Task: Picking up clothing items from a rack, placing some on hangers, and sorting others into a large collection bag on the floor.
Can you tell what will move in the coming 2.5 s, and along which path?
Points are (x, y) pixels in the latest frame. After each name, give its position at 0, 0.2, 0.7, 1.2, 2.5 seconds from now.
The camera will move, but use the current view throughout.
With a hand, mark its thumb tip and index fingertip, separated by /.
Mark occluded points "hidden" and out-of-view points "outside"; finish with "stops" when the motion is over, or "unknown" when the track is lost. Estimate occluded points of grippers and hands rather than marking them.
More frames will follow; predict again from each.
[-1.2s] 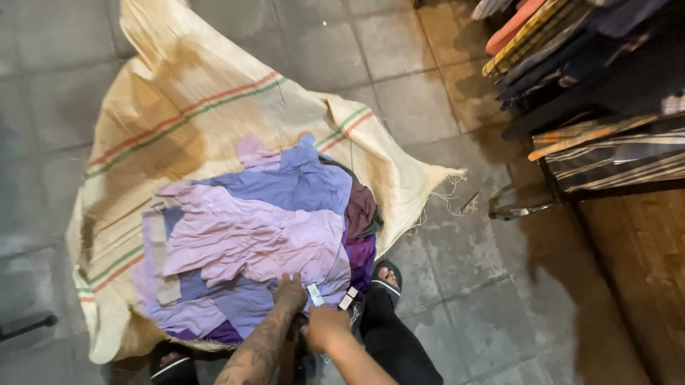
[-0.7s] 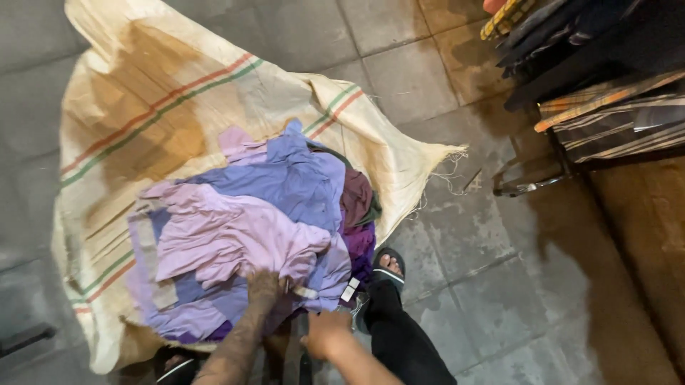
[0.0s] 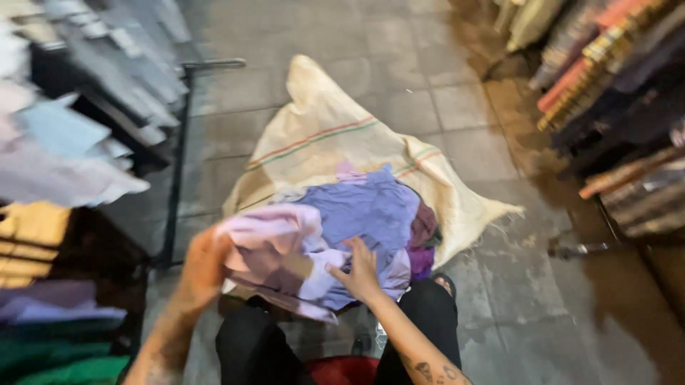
light pink-lilac T-shirt with tag: (276, 255) (228, 294) (67, 214) (14, 194) (128, 290)
left hand: (243, 236)/(246, 249) (145, 265)/(165, 271) outside unknown
right hand: (329, 275)/(339, 245) (272, 321)/(274, 272) (209, 178)/(210, 189) (59, 75)/(95, 117) (12, 263)/(67, 276)

